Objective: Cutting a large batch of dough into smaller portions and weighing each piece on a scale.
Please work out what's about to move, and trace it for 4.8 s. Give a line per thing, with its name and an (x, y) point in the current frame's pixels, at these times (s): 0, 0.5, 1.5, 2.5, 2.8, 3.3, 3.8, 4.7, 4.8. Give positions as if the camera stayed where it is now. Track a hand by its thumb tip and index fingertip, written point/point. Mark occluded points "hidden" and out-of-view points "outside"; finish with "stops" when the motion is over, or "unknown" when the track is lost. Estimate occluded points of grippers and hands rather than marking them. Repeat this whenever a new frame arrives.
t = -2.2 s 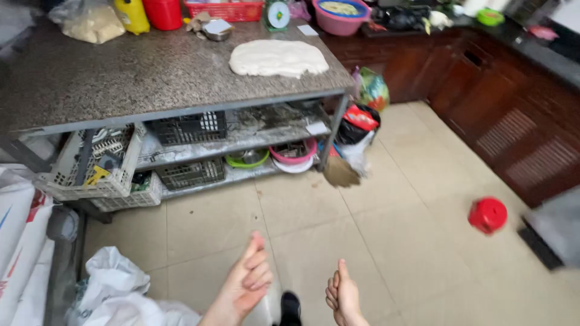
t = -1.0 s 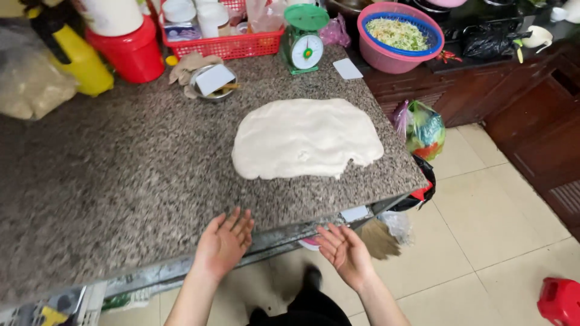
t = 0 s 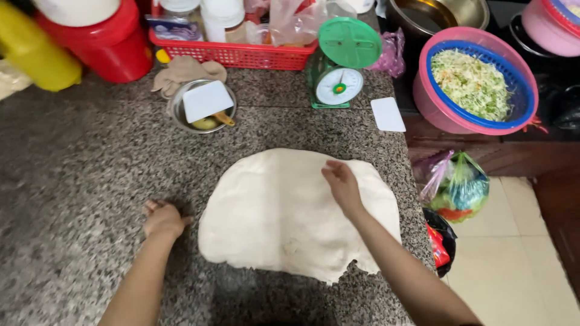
green kitchen scale: (342, 68) (335, 61) (291, 94) stops
left hand: (193, 219)/(155, 199) (193, 220)/(166, 208) (189, 225)/(162, 209) (192, 224)/(165, 208) (192, 223)/(165, 207) (193, 225)/(164, 209) (192, 224)/(164, 208) (194, 222)/(170, 205) (194, 221)/(169, 205)
right hand: (325, 171)/(326, 164) (349, 77)/(365, 62) (314, 111)/(316, 101) (306, 88)/(303, 74) (304, 94)/(301, 78) (306, 91)/(305, 79) (308, 90)/(308, 80) (316, 91)/(326, 76) (330, 106)/(342, 98)

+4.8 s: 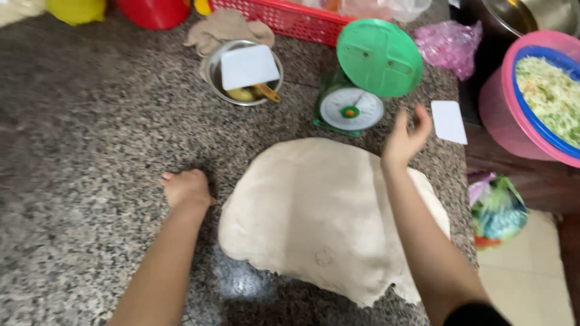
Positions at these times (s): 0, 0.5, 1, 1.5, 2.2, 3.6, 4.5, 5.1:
white plastic dough scraper: (249, 67) (249, 67) (245, 70) (240, 72) (237, 96) (266, 90) (304, 197) (338, 288)
left hand: (214, 204)/(189, 180) (195, 190)/(188, 180) (196, 187)/(191, 184) (197, 201)/(186, 187) (204, 192)/(199, 189) (262, 106)/(254, 99) (278, 203)/(276, 198) (340, 265)/(351, 246)
right hand: (398, 111)/(415, 104) (282, 195)/(287, 170) (223, 119)/(238, 91) (218, 116)/(234, 91) (310, 152)/(293, 160) outside (357, 246)/(350, 238) (352, 260)/(349, 255)

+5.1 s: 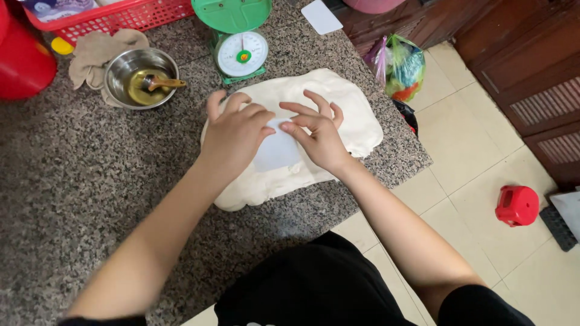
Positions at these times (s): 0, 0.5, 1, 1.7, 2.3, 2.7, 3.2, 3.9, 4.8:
white plastic dough scraper: (276, 146) (267, 147) (268, 144) (249, 145) (232, 125) (188, 169) (160, 208) (173, 206) (212, 182)
left hand: (272, 134)/(271, 118) (269, 124)/(270, 119) (259, 136)/(259, 134) (225, 137)/(225, 138) (203, 137)/(205, 133) (175, 191)/(181, 192) (144, 233)/(153, 241) (171, 234)/(182, 238) (203, 208)/(213, 213)
right hand: (283, 130)/(282, 130) (276, 137)/(282, 142) (271, 141)/(272, 137) (273, 152)/(276, 152) (268, 153)/(265, 152) (286, 166)/(296, 145) (212, 185)/(206, 160) (216, 181)/(216, 150) (348, 123)/(368, 106)

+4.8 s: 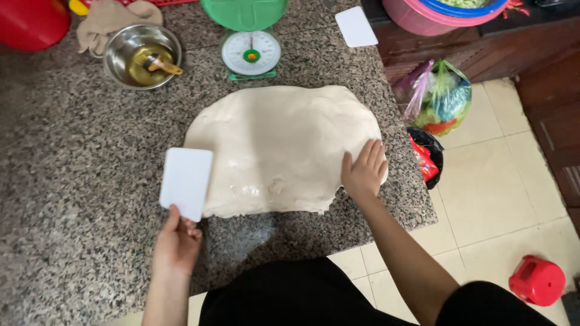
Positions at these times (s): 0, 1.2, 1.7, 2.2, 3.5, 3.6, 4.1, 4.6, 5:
white plastic dough scraper: (187, 183) (217, 153) (228, 169) (232, 157) (259, 187) (268, 198) (199, 196) (174, 196) (178, 188)
left hand: (171, 208)/(179, 215) (215, 181)/(208, 171) (224, 199)/(215, 177) (252, 177)/(241, 162) (246, 192)/(245, 188) (251, 204)/(252, 197) (181, 205)/(171, 206) (187, 198)/(180, 200) (191, 199)/(180, 199)
right hand: (347, 152)/(374, 139) (325, 178)/(323, 170) (310, 187)/(308, 179) (303, 188)/(301, 178) (300, 190)/(297, 184) (285, 192)/(285, 181) (207, 199)/(203, 186) (183, 200)/(172, 191) (185, 197)/(175, 185)

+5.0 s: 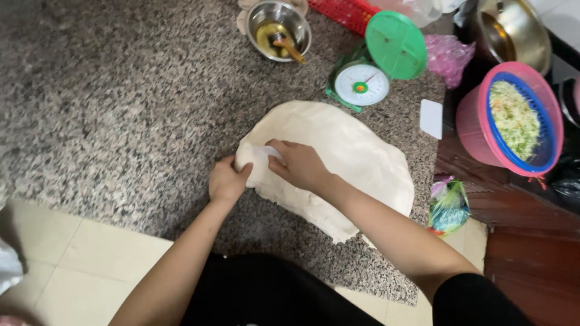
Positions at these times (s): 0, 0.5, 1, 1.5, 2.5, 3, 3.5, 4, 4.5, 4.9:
white plastic dough scraper: (269, 152) (255, 155) (264, 153) (275, 150) (247, 154) (248, 158) (275, 159) (288, 172) (277, 176) (329, 189)
long strip of dough: hidden hidden hidden hidden hidden hidden (276, 188) (285, 193) (286, 200) (289, 197)
left hand: (252, 166)/(240, 159) (250, 169)/(244, 165) (250, 167)/(244, 163) (243, 166)/(230, 159) (257, 164)/(244, 159) (260, 174)/(246, 161) (242, 199)/(221, 178) (281, 206)/(286, 179) (280, 216)/(284, 191) (273, 233)/(285, 207)
right hand: (270, 163)/(268, 148) (258, 164)/(256, 155) (262, 161)/(261, 149) (284, 158)/(283, 145) (255, 158)/(245, 149) (256, 164)/(244, 155) (271, 185)/(263, 162) (292, 179)/(287, 170) (286, 184)/(278, 172) (324, 203)/(320, 198)

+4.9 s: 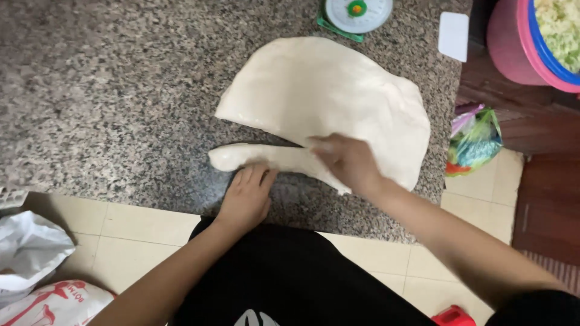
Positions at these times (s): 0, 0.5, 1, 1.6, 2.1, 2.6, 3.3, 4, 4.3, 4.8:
white plastic dough scraper: (317, 145) (321, 150) (308, 156) (357, 170) (359, 180) (348, 179) (388, 128) stops
long strip of dough: (276, 158) (278, 159) (279, 166) (287, 166) (289, 172) (286, 171) (297, 176) (303, 182) (296, 182) (299, 190)
left hand: (265, 197)/(274, 169) (303, 183)/(316, 157) (305, 192)/(314, 169) (307, 201)/(321, 183) (333, 206)/(350, 182) (328, 213)/(347, 192) (254, 187)/(250, 149) (262, 201)/(269, 177) (248, 188)/(253, 165) (241, 196)/(251, 178)
right hand: (312, 161)/(306, 156) (325, 156)/(320, 146) (318, 164)/(308, 149) (356, 182)/(347, 169) (364, 186)/(358, 175) (351, 184)/(347, 175) (341, 179)/(355, 161) (333, 220)/(333, 197) (333, 213)/(338, 185) (344, 232)/(349, 207)

